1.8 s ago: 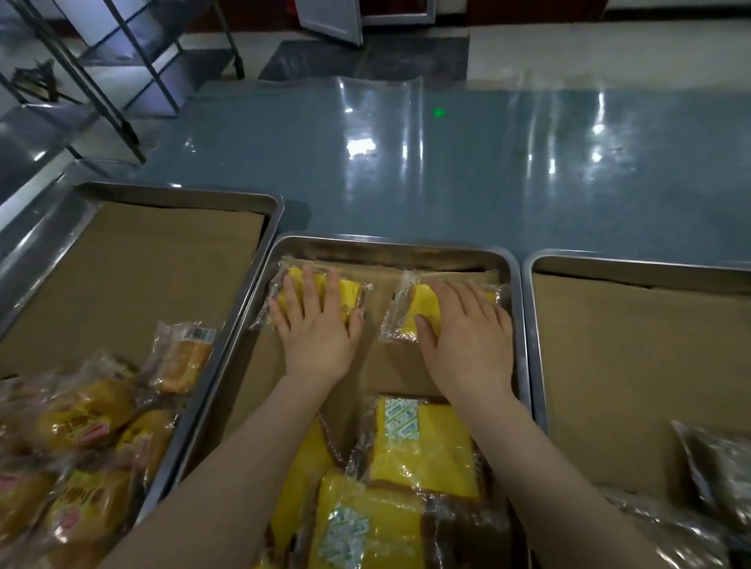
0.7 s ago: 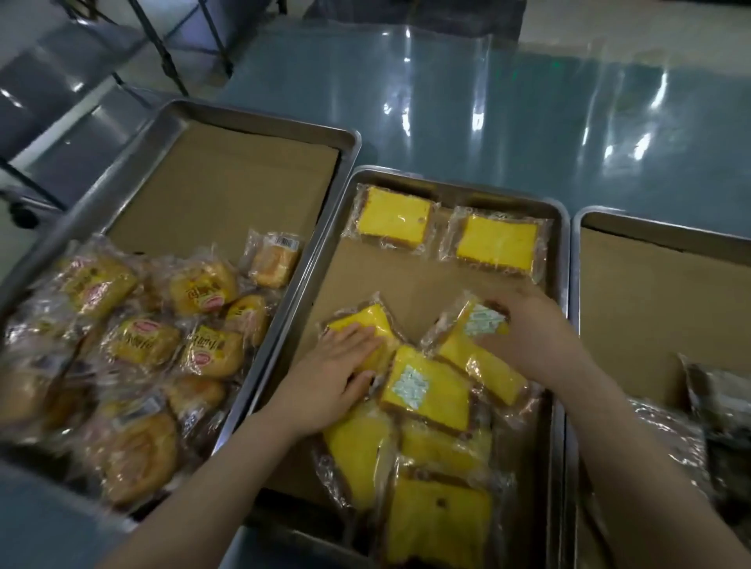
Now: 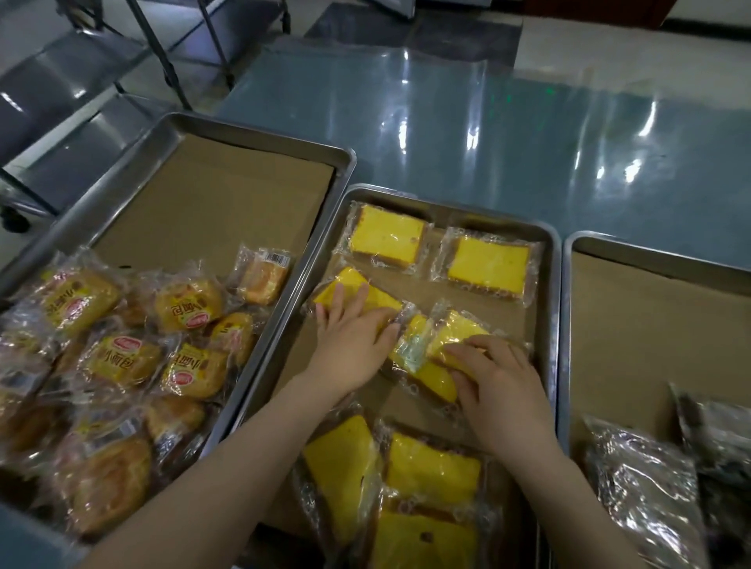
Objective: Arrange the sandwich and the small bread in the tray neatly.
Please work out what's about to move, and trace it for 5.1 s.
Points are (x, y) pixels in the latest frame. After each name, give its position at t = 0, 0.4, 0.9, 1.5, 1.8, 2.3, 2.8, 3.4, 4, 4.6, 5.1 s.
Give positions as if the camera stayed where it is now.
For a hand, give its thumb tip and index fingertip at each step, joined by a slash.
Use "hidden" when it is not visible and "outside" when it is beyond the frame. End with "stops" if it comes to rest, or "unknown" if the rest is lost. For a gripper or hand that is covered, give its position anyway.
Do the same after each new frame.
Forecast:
wrapped yellow sandwich: (465, 340) (487, 355) (476, 329) (470, 326) stops
wrapped yellow sandwich: (340, 472) (340, 472) (340, 472) (330, 506) (306, 447) (341, 403) (346, 385) (339, 418) (348, 376) stops
wrapped yellow sandwich: (427, 361) (446, 409) (445, 419) (439, 417) (462, 414) (460, 421) (452, 397) (450, 398) (451, 407) stops
wrapped yellow sandwich: (433, 468) (433, 468) (433, 468) (433, 468) (433, 468) (433, 468) (433, 468) (433, 468) (433, 468) (373, 513) (338, 500)
wrapped yellow sandwich with dark spot: (425, 543) (425, 543) (425, 543) (425, 543) (425, 543) (425, 543) (425, 543) (425, 543) (425, 543) (408, 551) (419, 551)
left hand: (398, 325)/(394, 300) (415, 423)/(418, 363) (386, 372)/(383, 317) (338, 442)/(344, 392) (305, 384)/(312, 363) (304, 394)/(329, 353) (361, 401)/(358, 367) (340, 351)/(357, 328) (365, 400)/(372, 350) (356, 521)/(363, 492) (326, 484)/(340, 423)
right hand: (457, 377)/(447, 348) (479, 390)/(466, 364) (444, 369)/(435, 327) (434, 441)/(456, 375) (485, 425)/(482, 388) (439, 454)/(455, 417) (418, 439)/(440, 377) (423, 436)/(441, 378) (430, 439)/(421, 419) (429, 530)/(439, 480) (405, 529)/(417, 462)

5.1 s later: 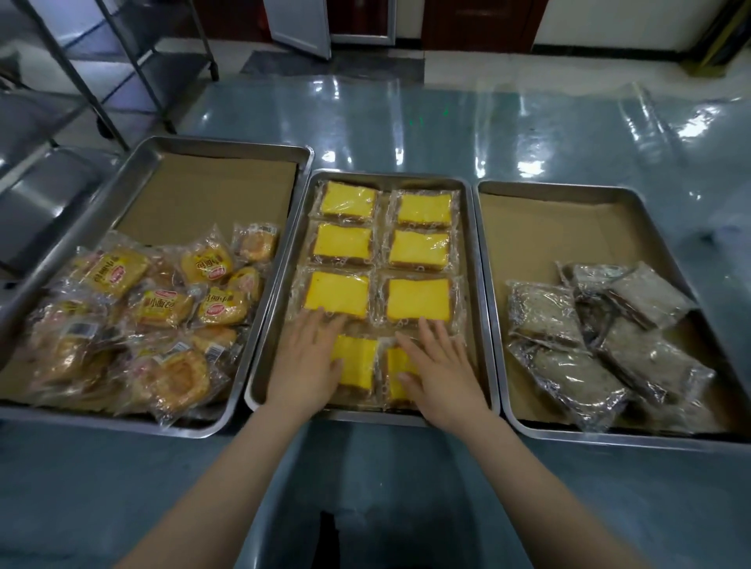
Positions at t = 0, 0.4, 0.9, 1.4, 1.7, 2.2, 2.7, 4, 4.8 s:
wrapped yellow sandwich: (350, 361) (333, 364) stops
wrapped brown sandwich: (544, 313) (544, 313) (544, 313) (544, 313) (546, 307) (519, 264) (525, 222) (527, 216) (527, 216)
wrapped brown sandwich: (594, 279) (594, 279) (594, 279) (594, 279) (596, 281) (601, 269) (591, 236) (602, 219) (602, 219)
wrapped brown sandwich: hidden hidden hidden hidden hidden (494, 344) (494, 344) (500, 309) (522, 270)
wrapped brown sandwich: hidden hidden hidden hidden hidden (538, 330) (538, 330) (568, 331) (587, 281)
left hand: (339, 357)/(341, 311) (359, 380)/(351, 334) (345, 376)/(329, 328) (481, 352)/(490, 318) (578, 327)/(564, 293) (541, 299)/(542, 253) (563, 254)/(562, 223) (526, 263)/(527, 269) (512, 253)/(507, 234)
right hand: (399, 368)/(399, 327) (381, 388)/(396, 331) (404, 378)/(414, 338) (592, 355)/(585, 346) (701, 331)/(667, 281) (660, 272)/(663, 252) (599, 245)/(591, 225) (632, 325)/(627, 291) (616, 299)/(618, 290)

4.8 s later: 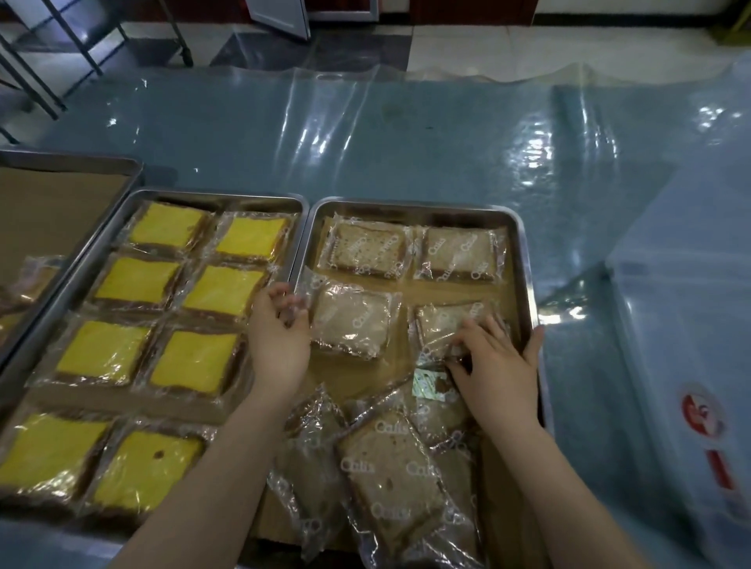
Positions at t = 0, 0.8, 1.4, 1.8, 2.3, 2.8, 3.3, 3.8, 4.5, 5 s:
wrapped brown sandwich: (312, 467) (323, 484) (325, 429) (346, 391) (347, 393) (347, 393) (347, 393) (347, 393) (347, 393) (344, 388)
wrapped brown sandwich: (432, 405) (432, 405) (478, 448) (475, 427) (450, 389) (465, 388) (465, 396) stops
wrapped brown sandwich: (393, 475) (393, 475) (393, 475) (393, 475) (349, 451) (321, 434) (323, 457) (336, 473) (337, 494) (337, 510)
wrapped brown sandwich: (455, 510) (455, 510) (455, 510) (455, 510) (455, 510) (455, 510) (446, 521) (458, 500) (463, 519) (462, 525)
left hand: (304, 309)/(293, 285) (337, 387)/(345, 359) (303, 419)/(291, 387) (364, 437)/(351, 415) (327, 462)/(327, 456) (278, 459)/(297, 440) (295, 470)/(316, 442) (337, 460)/(375, 437) (387, 493)/(370, 411) (402, 433)/(387, 364)
right hand: (452, 366)/(454, 354) (415, 409)/(390, 376) (456, 497)/(458, 423) (463, 469)/(478, 422) (450, 441)/(447, 418) (415, 473)/(429, 404) (467, 525)/(438, 474) (441, 528)/(451, 447) (402, 521)/(435, 424) (410, 432)/(426, 365)

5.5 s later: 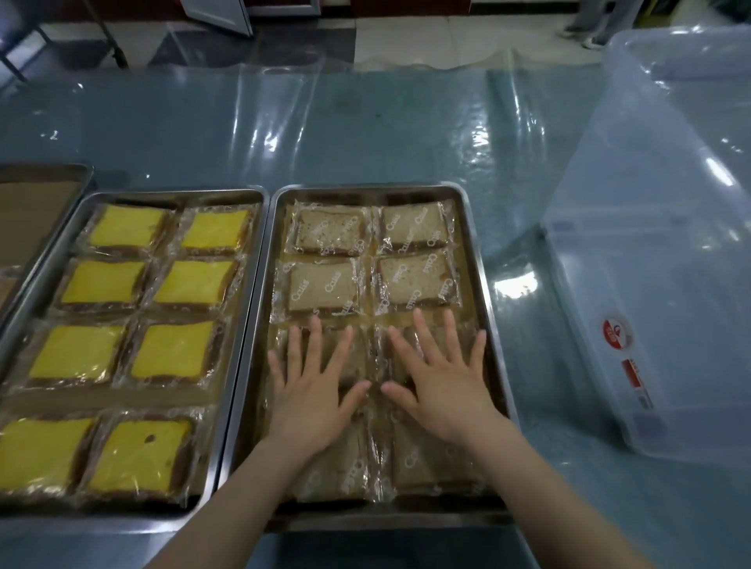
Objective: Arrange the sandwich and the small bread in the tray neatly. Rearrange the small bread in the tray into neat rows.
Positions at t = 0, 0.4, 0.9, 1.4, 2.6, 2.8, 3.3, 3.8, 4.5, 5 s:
left hand: (367, 378)/(345, 326) (359, 332)/(342, 288) (316, 350)/(308, 296) outside outside outside outside outside outside outside
right hand: (382, 382)/(391, 323) (380, 324)/(394, 278) (330, 333)/(347, 281) outside outside outside outside outside outside outside

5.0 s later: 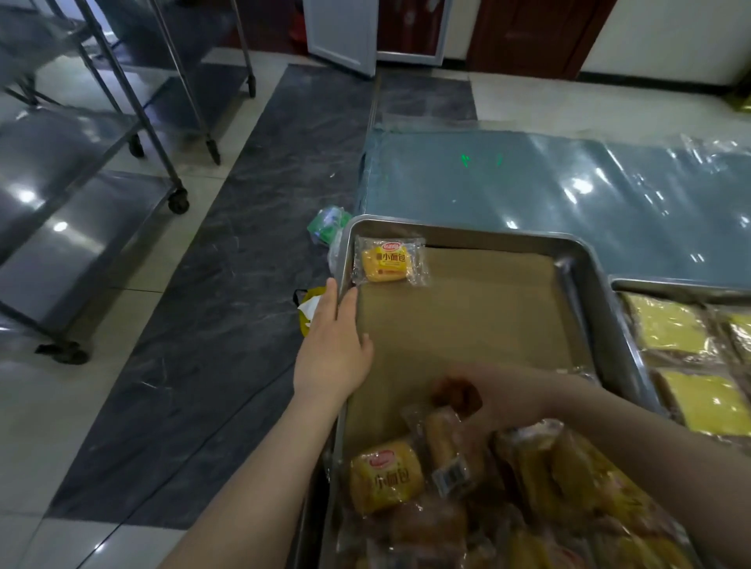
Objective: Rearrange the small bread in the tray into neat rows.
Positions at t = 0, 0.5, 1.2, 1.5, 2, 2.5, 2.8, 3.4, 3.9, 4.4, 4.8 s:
small bread in yellow-label wrapper: (448, 446) (478, 303) (449, 333) (459, 266) (468, 264) stops
small bread in yellow-label wrapper: (385, 475) (385, 475) (385, 475) (385, 475) (385, 475) (384, 444) (384, 448) (391, 375) (386, 324) stops
small bread in yellow-label wrapper: (593, 475) (593, 475) (593, 475) (593, 475) (593, 475) (596, 476) (588, 453) (540, 330) (524, 306) (538, 302) (542, 277)
left hand: (366, 328)/(349, 279) (361, 330)/(349, 282) (360, 330)/(350, 283) (360, 332)/(353, 286) (366, 345)/(378, 302) (443, 501)/(450, 431) (440, 499)/(405, 417) (446, 432)/(433, 369) (412, 359)/(407, 321) (412, 365)/(412, 332) (416, 365)/(414, 330)
right hand: (445, 436)/(435, 395) (476, 315)/(476, 295) (431, 354)/(426, 310) (442, 281)/(448, 246) (498, 315)/(490, 304) (592, 496)/(559, 413) (587, 447)/(608, 418) (551, 325)/(560, 317) (502, 321)/(502, 272) (532, 326)/(516, 301) (505, 296)/(521, 261)

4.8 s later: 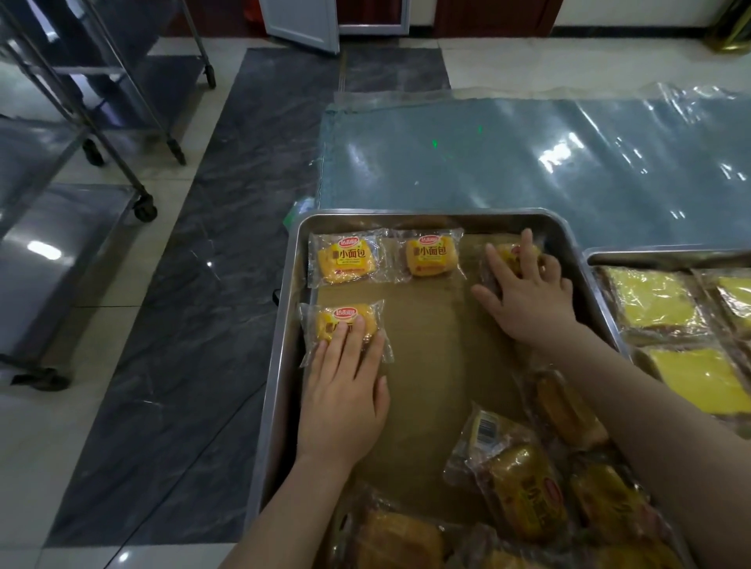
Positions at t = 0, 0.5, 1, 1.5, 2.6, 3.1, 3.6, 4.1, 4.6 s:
small bread in yellow-label wrapper: (346, 325) (348, 320) (345, 299) stops
small bread in yellow-label wrapper: (490, 436) (490, 436) (490, 436) (484, 432) (450, 323) (442, 303) stops
small bread in yellow-label wrapper: (527, 489) (527, 489) (527, 489) (527, 489) (527, 489) (527, 489) (477, 430) (532, 310) (521, 303)
left hand: (379, 375)/(376, 335) (376, 372)/(379, 341) (388, 372)/(376, 321) (384, 372)/(374, 322) (382, 371)/(367, 318) (379, 373)/(360, 321) (391, 350)/(371, 297) (379, 353)/(372, 300) (410, 363)/(422, 313)
right hand: (476, 285)/(490, 244) (481, 282)/(480, 241) (496, 301)/(477, 273) (465, 418)/(468, 413) (459, 354)/(439, 311) (453, 355)/(446, 316) (460, 462)/(448, 373) (509, 331)/(518, 269) (506, 311)/(505, 272)

